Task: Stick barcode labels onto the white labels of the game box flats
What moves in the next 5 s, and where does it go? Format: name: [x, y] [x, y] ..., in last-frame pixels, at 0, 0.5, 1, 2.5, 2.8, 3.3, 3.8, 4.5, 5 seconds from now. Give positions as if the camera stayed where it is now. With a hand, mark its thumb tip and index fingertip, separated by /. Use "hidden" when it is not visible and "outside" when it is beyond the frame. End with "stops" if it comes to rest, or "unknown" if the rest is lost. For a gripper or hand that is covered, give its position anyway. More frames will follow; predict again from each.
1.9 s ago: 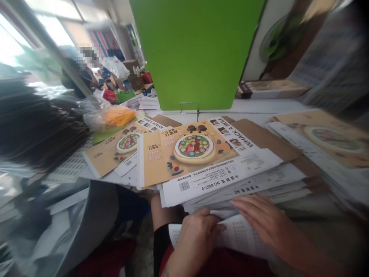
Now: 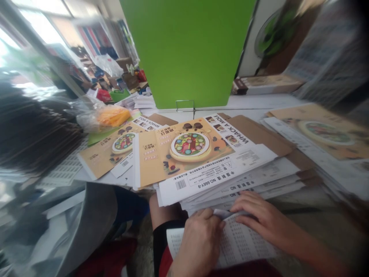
sheet of number stickers: [228, 242] [228, 245] [229, 243] [222, 227] [223, 229] [221, 238] [224, 246] [225, 250] [210, 254]
sheet of barcode stickers: hidden hidden hidden hidden hidden hidden [218, 220] [232, 209] [234, 214]
small number sticker: hidden hidden [222, 192] [203, 184] stops
left hand: [219, 223]/[221, 236] [218, 220]/[217, 236] [225, 232]/[223, 241] [217, 218]/[217, 224] [217, 220]/[217, 228] [210, 224]/[207, 235] [212, 231]/[211, 240] [200, 232]/[204, 237] [198, 223]/[197, 216]
right hand: [235, 217]/[233, 215] [241, 215]/[234, 217] [230, 189]/[231, 193] [208, 180]/[211, 184] [206, 182]/[211, 175] [221, 191]/[220, 194] [231, 216]/[231, 223] [245, 198]/[232, 192] [251, 204]/[232, 196]

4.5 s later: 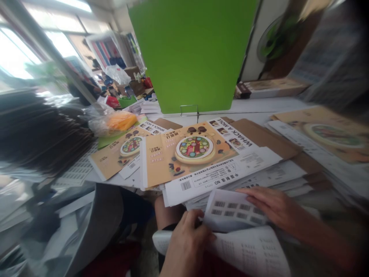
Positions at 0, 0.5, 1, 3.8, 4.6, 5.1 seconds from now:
sheet of number stickers: [231, 251] [216, 253] [215, 252] [208, 252] [215, 258] [216, 258]
sheet of barcode stickers: [236, 210] [239, 214] [224, 212] [232, 210] [227, 213] [219, 218]
left hand: [205, 233]/[209, 237] [204, 223]/[202, 216] [193, 220]/[195, 227] [184, 216]/[187, 216] [198, 223]/[199, 228] [197, 223]/[195, 229]
right hand: [249, 200]/[237, 193] [256, 205]/[236, 197] [257, 202]/[249, 190] unknown

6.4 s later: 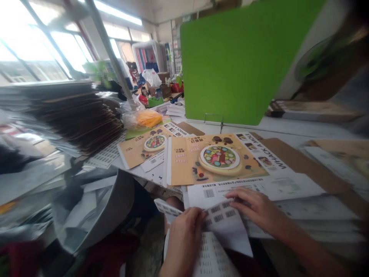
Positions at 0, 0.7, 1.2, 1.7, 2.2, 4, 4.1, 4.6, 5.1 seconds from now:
printed game box flat: [349, 157] [349, 157] [349, 157] [349, 157] [349, 157] hidden hidden hidden [282, 150]
sheet of number stickers: [209, 255] [209, 250] [217, 248] [217, 245] [216, 246] hidden hidden [227, 246] [231, 260]
sheet of barcode stickers: [214, 219] [215, 218] [221, 223] [220, 220] [218, 220] hidden hidden [228, 224] [237, 233]
left hand: [201, 214]/[204, 225] [203, 211]/[203, 225] [212, 223]/[215, 203] [210, 222]/[215, 204] [210, 221]/[212, 201] unknown
right hand: [231, 202]/[226, 200] [235, 202]/[231, 203] [210, 184]/[215, 189] [209, 187]/[214, 191] [209, 187]/[214, 191] unknown

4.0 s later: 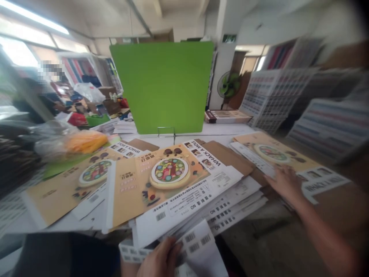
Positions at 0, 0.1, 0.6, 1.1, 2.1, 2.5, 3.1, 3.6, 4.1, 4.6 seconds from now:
printed game box flat: hidden hidden hidden [211, 156] [183, 178] stops
sheet of number stickers: hidden hidden [187, 276] outside outside outside outside outside outside outside
sheet of barcode stickers: hidden hidden [186, 247] [193, 254] [191, 249] [186, 254] [171, 256] stops
small barcode sticker: hidden hidden hidden hidden hidden [187, 223] [150, 219] stops

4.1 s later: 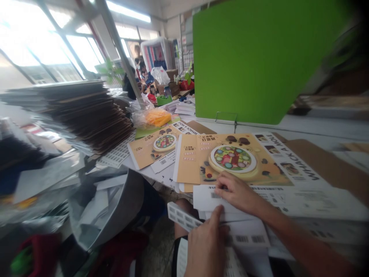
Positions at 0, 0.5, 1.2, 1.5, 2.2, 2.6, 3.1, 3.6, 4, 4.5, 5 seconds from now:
sheet of number stickers: [231, 263] [231, 264] [230, 272] outside outside outside outside outside outside outside [258, 276]
sheet of barcode stickers: [234, 237] [234, 238] [234, 241] [245, 244] [257, 234] [255, 236] [256, 235] [257, 236] [258, 236] [255, 239] [247, 237]
small number sticker: hidden hidden hidden hidden hidden hidden hidden hidden hidden [283, 246] [246, 206]
left hand: [220, 231]/[221, 207] [219, 231]/[215, 202] [220, 235]/[222, 221] [232, 235]/[236, 238] [251, 235]/[255, 245] [243, 236]/[248, 243] [243, 235]/[248, 242] [243, 235]/[249, 244] [243, 235]/[250, 245] [241, 238]/[248, 237] [233, 234]/[238, 213]
right hand: [216, 189]/[220, 193] [215, 190]/[220, 193] [223, 185]/[221, 183] [261, 207]/[254, 204] [265, 273]/[252, 258] [285, 275]/[277, 271] [293, 268]/[282, 266] [286, 270]/[276, 268] [289, 271]/outside [297, 245]/[296, 250] [251, 198]/[253, 205]

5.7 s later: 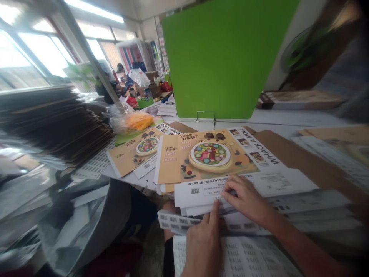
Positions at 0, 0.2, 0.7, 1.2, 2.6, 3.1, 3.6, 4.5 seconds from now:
printed game box flat: [349, 150] [349, 150] [349, 150] [349, 150] hidden hidden [229, 165] [230, 163]
sheet of number stickers: [234, 256] [234, 257] [234, 258] [232, 258] hidden hidden hidden [255, 276]
sheet of barcode stickers: [224, 225] [224, 224] [224, 224] [220, 223] hidden hidden hidden [235, 232]

